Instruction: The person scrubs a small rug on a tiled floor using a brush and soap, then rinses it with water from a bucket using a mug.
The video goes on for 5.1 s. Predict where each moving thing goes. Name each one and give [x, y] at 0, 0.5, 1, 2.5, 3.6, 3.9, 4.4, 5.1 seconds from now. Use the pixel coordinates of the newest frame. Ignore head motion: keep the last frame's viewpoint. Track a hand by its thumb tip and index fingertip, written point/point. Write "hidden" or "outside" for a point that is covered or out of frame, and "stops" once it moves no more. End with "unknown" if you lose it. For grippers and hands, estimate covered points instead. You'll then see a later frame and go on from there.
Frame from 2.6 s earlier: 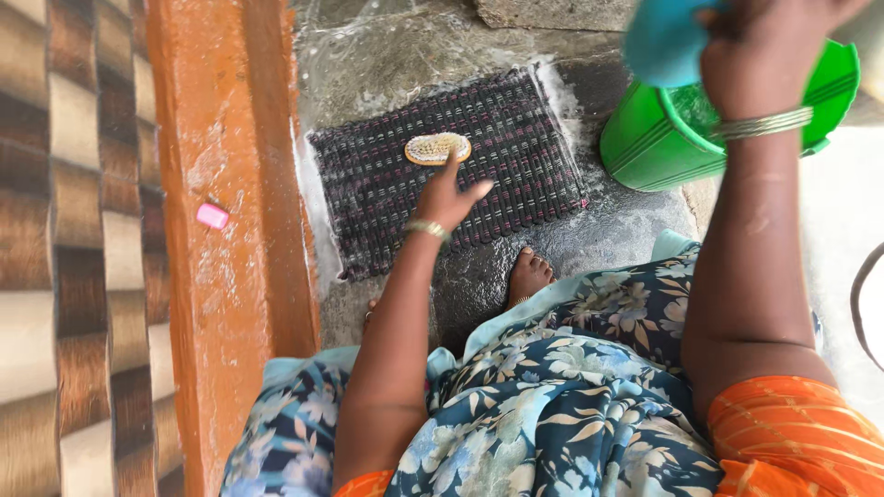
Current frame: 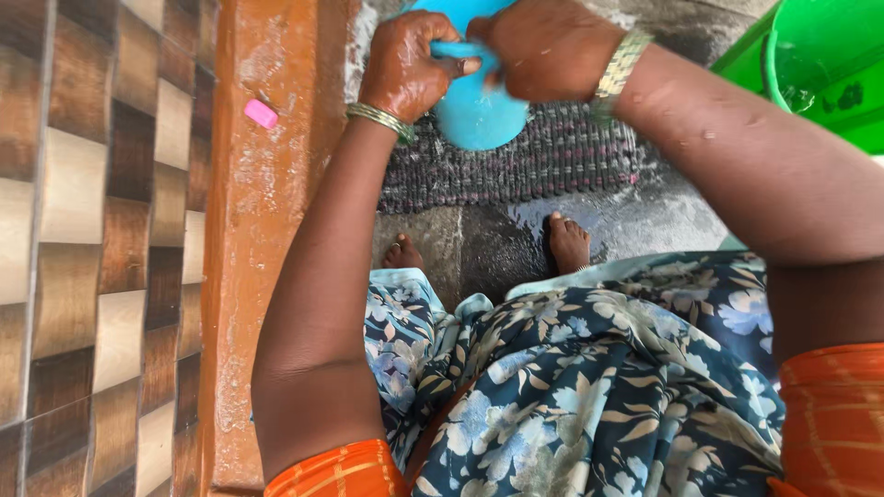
oval orange scrub brush: hidden hidden hidden [466, 96] [531, 121] [596, 114] [509, 103] [587, 80]
left hand: [467, 68]/[454, 44] [532, 72]/[531, 57] [585, 55]/[572, 57] [442, 195]/[408, 155] stops

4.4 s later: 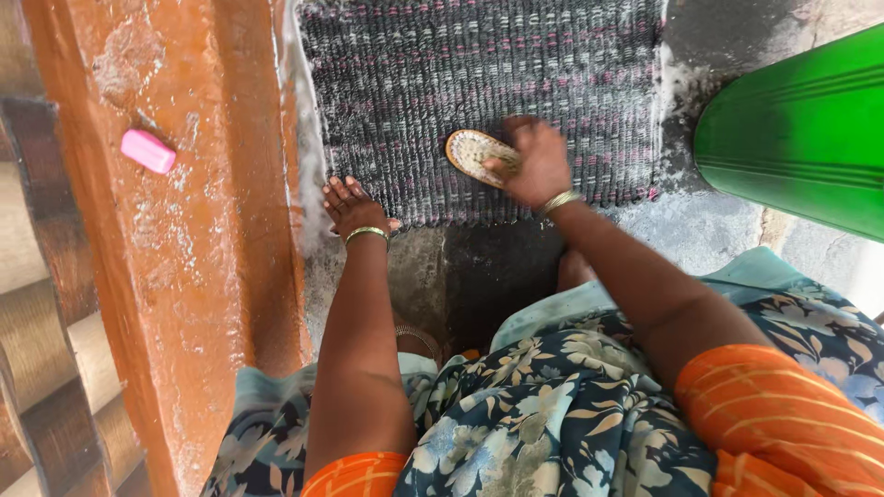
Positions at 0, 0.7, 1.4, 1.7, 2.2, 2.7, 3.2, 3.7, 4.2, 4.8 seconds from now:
oval orange scrub brush: [483, 157] [600, 104] [510, 82] [591, 31] [576, 2] [321, 103] [666, 1] [308, 115] [613, 67] [639, 140]
left hand: [395, 222]/[343, 177] [398, 222]/[345, 179] [398, 218]/[347, 177] [399, 223]/[345, 181] [400, 218]/[347, 178] [400, 225]/[348, 185] [399, 221]/[346, 181] [396, 227]/[344, 185] [393, 223]/[341, 183] [362, 209]/[356, 167]
right hand: [486, 168]/[503, 139] [580, 136]/[602, 95] [513, 117]/[513, 94] [564, 57]/[590, 42] [556, 58]/[567, 14] [351, 121]/[339, 103] [620, 5]/outside [334, 140]/[323, 92] [569, 99]/[603, 76] [603, 168]/[626, 139]

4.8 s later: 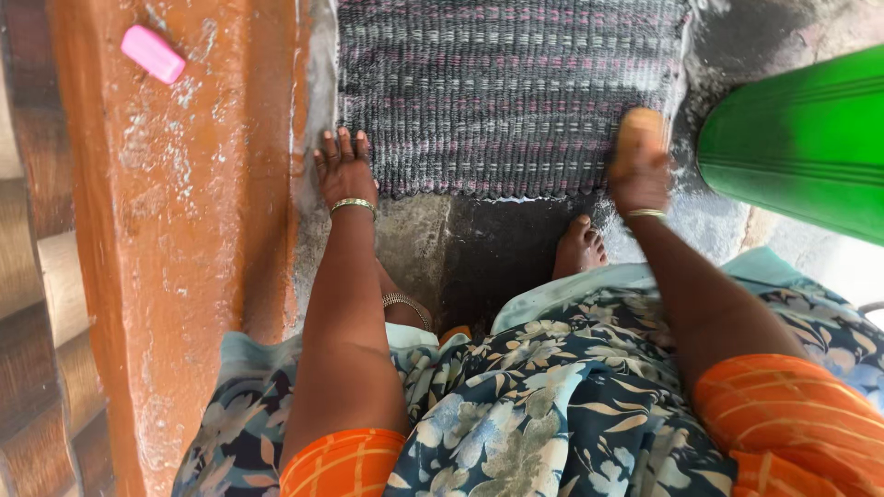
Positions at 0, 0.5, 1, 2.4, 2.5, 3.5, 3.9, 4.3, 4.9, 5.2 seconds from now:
oval orange scrub brush: [641, 139] [458, 210] [512, 170] [516, 164] [521, 166] [342, 132] [513, 135] [334, 109] [422, 56] [419, 60]
left hand: [360, 171]/[360, 126] [377, 183]/[349, 132] [364, 180]/[357, 130] [507, 186]/[498, 136] [516, 187]/[515, 140] [364, 131]/[345, 116] [513, 136]/[485, 128] [372, 116]/[342, 88] [442, 68]/[416, 64] [441, 74]/[409, 65]
right hand: [603, 163]/[628, 137] [478, 229]/[464, 200] [489, 204]/[536, 178] [559, 158]/[615, 102] [558, 157]/[614, 102] [558, 160]/[611, 106] [560, 159]/[613, 106] [560, 160]/[614, 108] [571, 155]/[624, 102] [567, 154]/[619, 100]

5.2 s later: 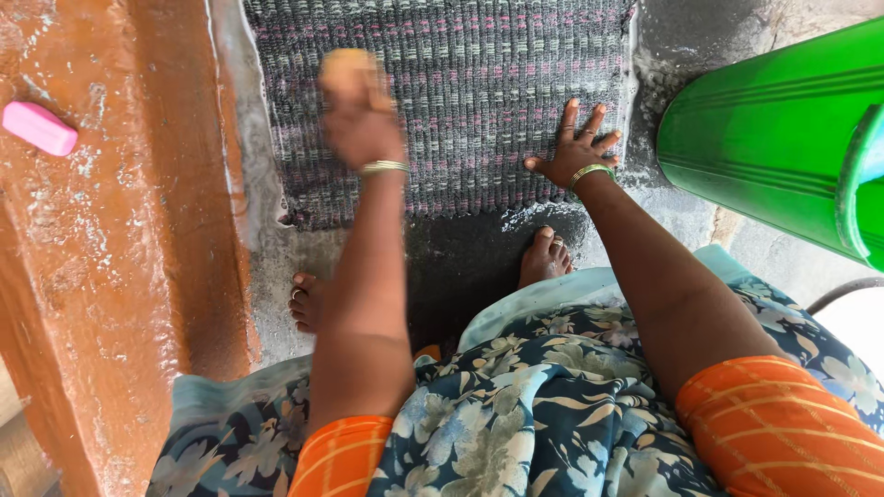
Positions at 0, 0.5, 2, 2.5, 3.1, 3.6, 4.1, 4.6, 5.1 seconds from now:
oval orange scrub brush: [355, 81] [325, 54] [352, 54] [488, 59] [380, 43] [290, 159] [466, 213] [513, 231] [611, 254]
small dark woven rug: [442, 91] [442, 91] [442, 91] [442, 91] [442, 91] [442, 91] [442, 91] [442, 91] [458, 101]
left hand: [381, 94]/[345, 88] [359, 83]/[332, 41] [372, 84]/[345, 48] [470, 84]/[469, 42] [400, 68]/[361, 32] [325, 176]/[296, 142] [483, 253]/[465, 209] [521, 301]/[485, 237] [326, 235]/[297, 231]
right hand: [526, 161]/[574, 99] [524, 159]/[576, 97] [519, 173]/[509, 85] [518, 176]/[509, 89] [519, 174]/[508, 87] [520, 149]/[538, 104] [489, 215]/[495, 175] [500, 248]/[535, 223] [590, 249]/[642, 212]

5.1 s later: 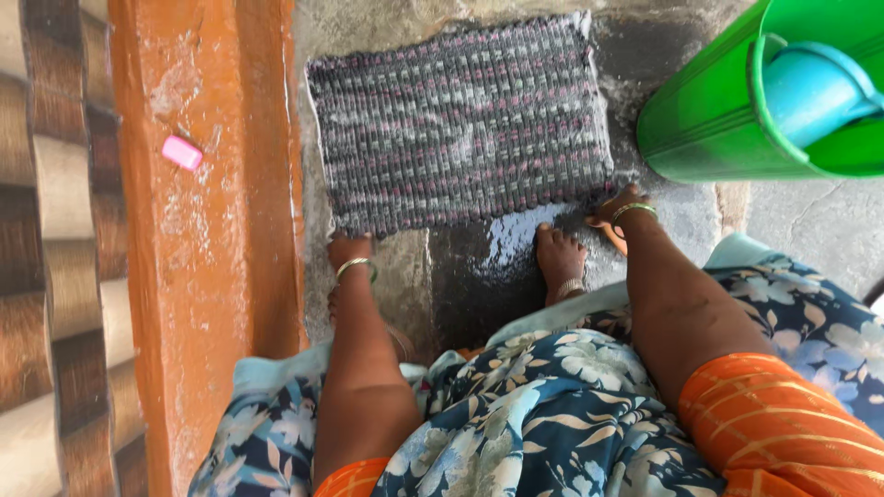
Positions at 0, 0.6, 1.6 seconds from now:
small dark woven rug: [463, 127] [466, 147] [483, 126]
left hand: [369, 235]/[347, 236] [373, 214]/[347, 214] [237, 134]/[227, 122]
right hand: [588, 221]/[627, 186] [581, 179]/[614, 164] [742, 15]/[743, 5]

